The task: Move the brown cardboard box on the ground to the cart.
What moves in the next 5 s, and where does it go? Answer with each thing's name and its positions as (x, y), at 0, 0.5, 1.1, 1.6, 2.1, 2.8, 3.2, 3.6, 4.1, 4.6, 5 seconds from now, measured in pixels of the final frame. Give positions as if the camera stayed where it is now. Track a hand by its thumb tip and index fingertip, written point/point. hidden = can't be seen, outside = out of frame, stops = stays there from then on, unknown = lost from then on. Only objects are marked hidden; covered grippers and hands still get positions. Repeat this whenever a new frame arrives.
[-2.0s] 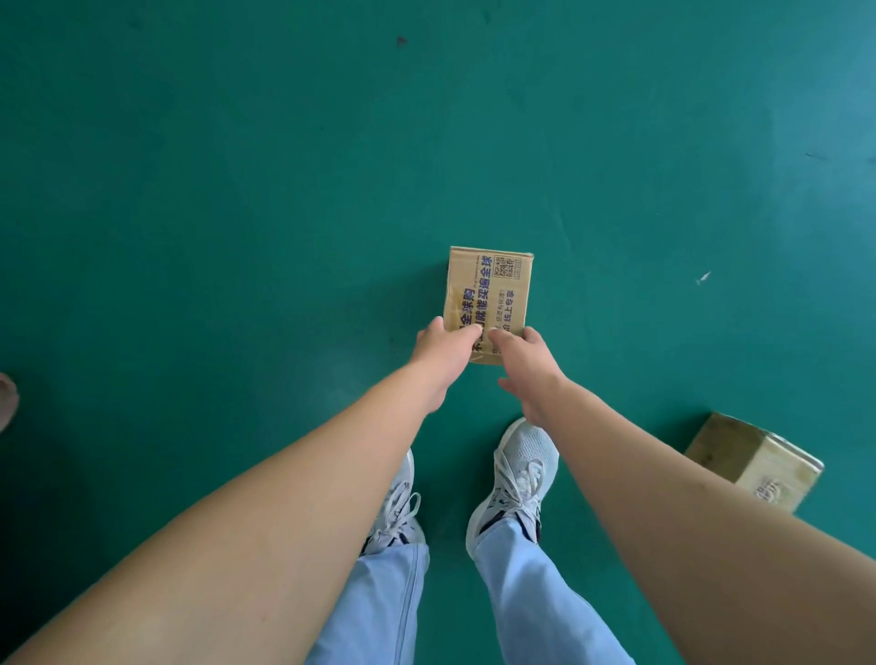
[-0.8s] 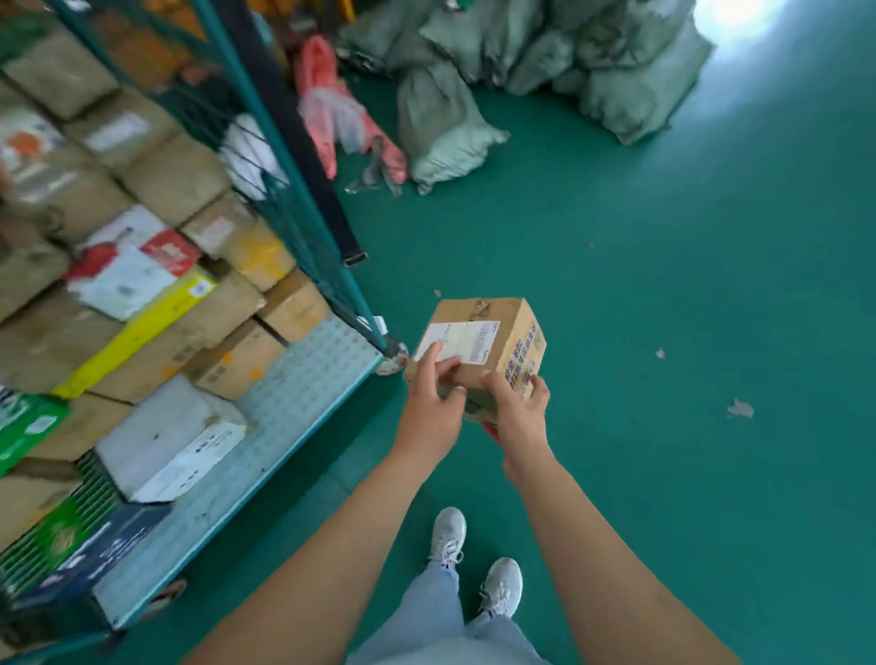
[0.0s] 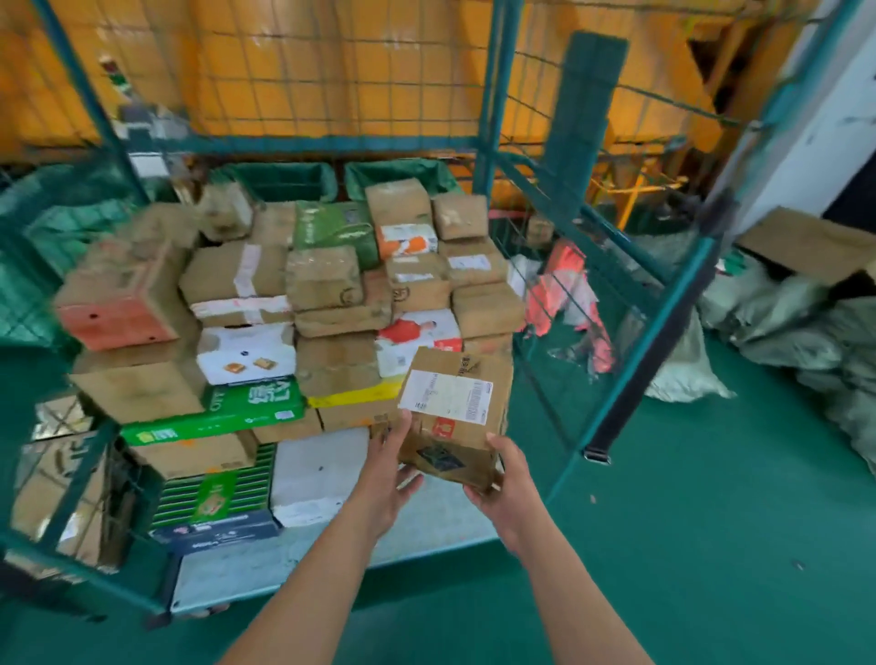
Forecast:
small brown cardboard box with white label and blue print: (454, 414) (390, 338) (427, 258) (478, 233) stops
left hand: (410, 412)/(409, 423) (359, 336)/(366, 346) (418, 242)/(419, 259) (465, 215)/(460, 232) (457, 234)/(446, 239) (261, 395)/(245, 399) outside unknown
right hand: (481, 441)/(484, 439) (423, 332)/(419, 350) (451, 245)/(454, 264) (495, 211)/(500, 238) (458, 228)/(468, 244) (258, 373)/(258, 380) outside unknown

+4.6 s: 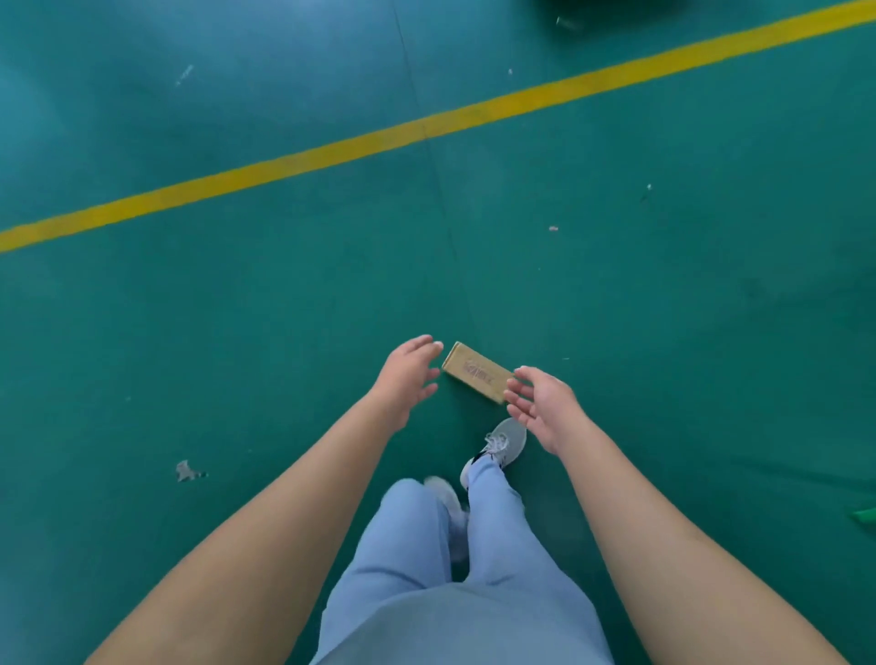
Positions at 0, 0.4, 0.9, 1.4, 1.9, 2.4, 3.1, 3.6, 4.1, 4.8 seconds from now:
long brown cardboard box with purple print: (479, 372) (479, 372) (479, 372) (483, 376) (555, 371) (752, 543) outside outside hidden hidden
left hand: (440, 346)/(435, 339) (438, 333)/(434, 332) (453, 358)/(441, 353) (469, 358)/(459, 359) (535, 349)/(517, 340) (751, 497)/(712, 447) outside unknown
right hand: (519, 372)/(510, 376) (503, 378)/(499, 385) (495, 376)/(498, 379) (503, 382)/(510, 387) (587, 392)/(594, 398) (824, 651)/(786, 650) outside unknown

